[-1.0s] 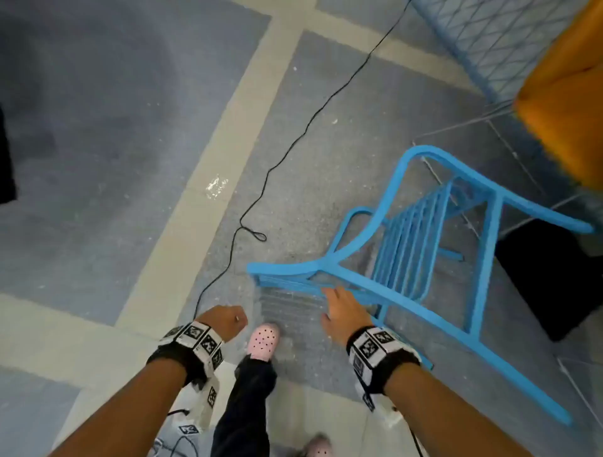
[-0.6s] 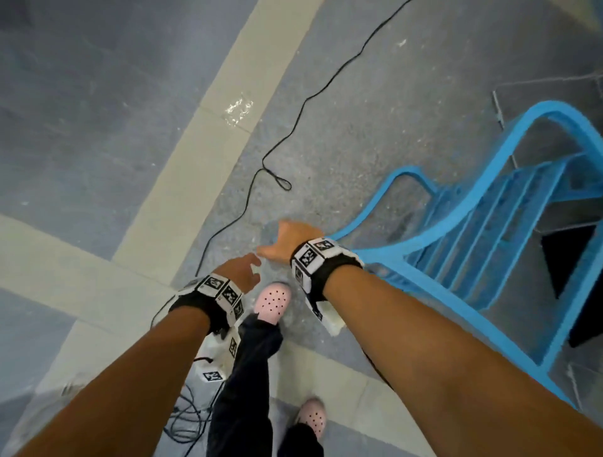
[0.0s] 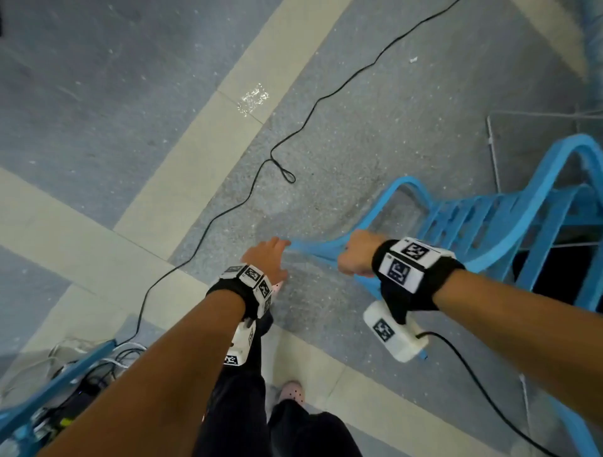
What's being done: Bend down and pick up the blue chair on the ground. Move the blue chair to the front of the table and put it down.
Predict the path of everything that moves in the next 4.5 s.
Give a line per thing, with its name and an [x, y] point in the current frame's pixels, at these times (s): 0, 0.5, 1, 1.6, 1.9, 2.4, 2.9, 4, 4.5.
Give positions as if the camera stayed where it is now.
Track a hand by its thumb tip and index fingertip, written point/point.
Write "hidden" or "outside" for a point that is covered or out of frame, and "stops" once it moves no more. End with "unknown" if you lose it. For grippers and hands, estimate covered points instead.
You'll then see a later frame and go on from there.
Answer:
blue slatted armchair: [471, 243] [590, 326] outside outside outside outside outside outside outside
left hand: [287, 271]/[289, 243] [376, 321]/[339, 309] [502, 392]/[451, 328] outside outside outside outside outside outside
right hand: [342, 264]/[340, 262] outside outside outside outside outside outside outside outside

